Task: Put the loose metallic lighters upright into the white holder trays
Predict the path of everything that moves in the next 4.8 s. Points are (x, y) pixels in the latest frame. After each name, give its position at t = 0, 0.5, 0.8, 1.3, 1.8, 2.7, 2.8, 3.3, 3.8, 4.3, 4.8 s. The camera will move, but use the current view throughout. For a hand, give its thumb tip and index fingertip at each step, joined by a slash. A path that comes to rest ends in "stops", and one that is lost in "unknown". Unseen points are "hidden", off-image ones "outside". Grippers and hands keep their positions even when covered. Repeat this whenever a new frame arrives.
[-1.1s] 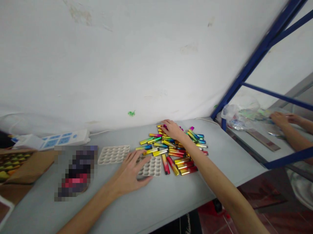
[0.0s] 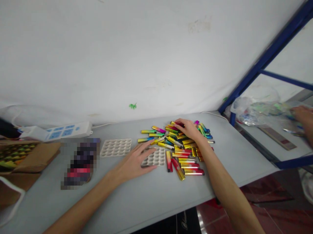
purple and gold lighter: (176, 124) (178, 118) (177, 120) (150, 125) (150, 138) (137, 149) (136, 150) (137, 151) (135, 150) (133, 144) (133, 144)
green and gold lighter: hidden hidden hidden hidden hidden (154, 136) (154, 136) (154, 136) (154, 136) (154, 136) (160, 130)
left hand: (154, 164)/(157, 151) (150, 169)/(153, 154) (152, 167)/(152, 153) (139, 168)/(148, 149) (141, 168)/(141, 147) (143, 173)/(142, 152) (143, 174)/(143, 153) (144, 175)/(144, 154) (144, 172)/(143, 153) (140, 166)/(140, 149) (141, 167)/(139, 148)
right hand: (175, 125)/(173, 125) (178, 119)/(175, 117) (171, 121)/(172, 120) (150, 123)/(154, 133) (149, 133)/(157, 145) (138, 151)/(145, 153) (139, 152)/(144, 153) (138, 155)/(143, 153) (141, 162)/(140, 149) (161, 135)/(161, 132) (161, 131)/(161, 130)

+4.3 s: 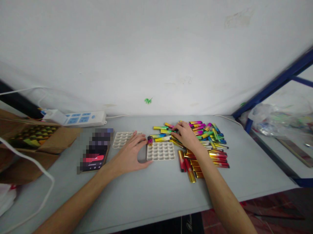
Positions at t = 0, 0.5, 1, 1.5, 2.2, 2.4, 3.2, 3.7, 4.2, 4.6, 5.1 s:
green and gold lighter: (168, 132) (173, 127) (178, 130) (166, 142) (164, 140) (162, 135) (155, 139) stops
silver and gold lighter: (163, 139) (163, 139) (163, 139) (163, 139) (163, 139) (163, 139) (163, 139) (163, 139) (165, 135) (167, 129) (175, 129)
right hand: (172, 133)/(172, 130) (173, 129)/(173, 127) (176, 124)/(176, 122) (157, 138)/(162, 148) (155, 137)/(159, 144) (158, 135)/(158, 137) (155, 142)/(156, 143) (170, 134)/(169, 132) (167, 136)/(167, 133) (169, 129)/(169, 127) (173, 124)/(171, 125)

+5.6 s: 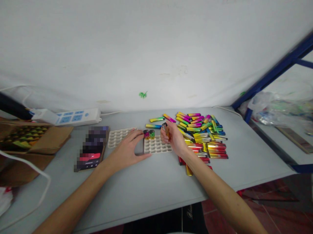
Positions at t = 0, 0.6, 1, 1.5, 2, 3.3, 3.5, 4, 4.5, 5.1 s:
silver and gold lighter: (166, 131) (164, 132) (166, 126) (159, 130) (157, 133) stops
blue and gold lighter: (154, 126) (154, 126) (154, 126) (154, 126) (154, 126) (168, 119) (171, 120) (174, 123) (171, 128) (169, 127)
right hand: (166, 118)/(168, 136) (162, 123)/(164, 136) (164, 120)/(162, 127) (159, 128)/(160, 126) (157, 134)/(154, 131) (170, 117)/(170, 115) (175, 114)/(171, 114) (173, 116)/(169, 118) (169, 118)/(169, 130) (169, 117)/(164, 128)

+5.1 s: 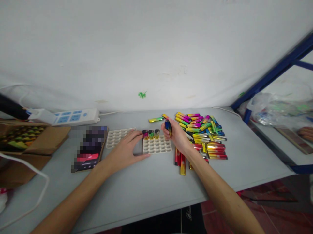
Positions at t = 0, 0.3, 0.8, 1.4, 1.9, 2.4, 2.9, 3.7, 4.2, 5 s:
blue and gold lighter: (168, 127) (167, 126) (164, 131) (163, 133) stops
red and gold lighter: (183, 164) (183, 164) (183, 164) (183, 164) (183, 164) (183, 164) (183, 164) (183, 164) (177, 161) (169, 143)
right hand: (168, 117)/(163, 129) (166, 119)/(160, 124) (161, 131)/(168, 130) (159, 136)/(163, 135) (171, 125)/(170, 124) (186, 120)/(182, 118) (170, 123)/(170, 120) (180, 146)/(183, 144) (180, 160)/(180, 146) (175, 140)/(176, 143)

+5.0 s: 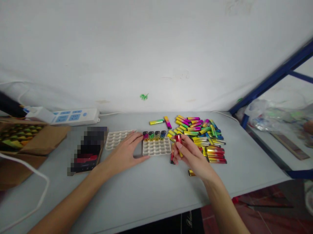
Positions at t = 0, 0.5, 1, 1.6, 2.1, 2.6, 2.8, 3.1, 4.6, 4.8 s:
red and gold lighter: (179, 146) (179, 133) (175, 140) (173, 137) (171, 158) (166, 188) (165, 189) (169, 216) (176, 132) (172, 131)
open cardboard box of lighters: (23, 146) (23, 146) (23, 146) (23, 146) (23, 146) (23, 146) (23, 146) (23, 146) outside (23, 139)
left hand: (149, 156)/(146, 138) (149, 156)/(146, 138) (149, 156)/(146, 138) (149, 156)/(146, 138) (149, 156)/(146, 137) (149, 156)/(145, 138) (149, 156)/(146, 137) (148, 156)/(146, 137) (49, 150)/(35, 130) (75, 146)/(55, 125)
right hand: (177, 143)/(177, 146) (177, 120)/(176, 135) (172, 131)/(174, 141) (174, 125)/(167, 134) (173, 129)/(170, 128) (168, 216)/(161, 189) (170, 226)/(162, 191) (174, 227)/(164, 215) (176, 131)/(176, 137) (173, 130)/(173, 135)

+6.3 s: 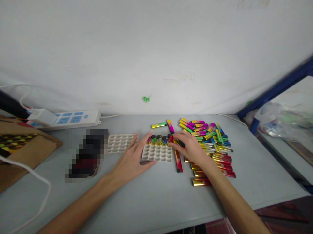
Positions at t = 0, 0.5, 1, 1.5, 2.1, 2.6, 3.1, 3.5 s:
white holder tray: (157, 152) (158, 152) (156, 149) (157, 148) (158, 146) stops
silver and gold lighter: hidden hidden (178, 140) (180, 137) (184, 135) (180, 143) (179, 147) (177, 144)
left hand: (153, 160)/(149, 133) (152, 159)/(149, 133) (153, 154)/(149, 131) stops
right hand: (169, 144)/(171, 142) (169, 144)/(170, 142) (175, 145)/(177, 140) (176, 140)/(176, 138) (183, 132)/(182, 136) (180, 133)/(177, 149) (177, 136)/(180, 152) (179, 132)/(177, 151)

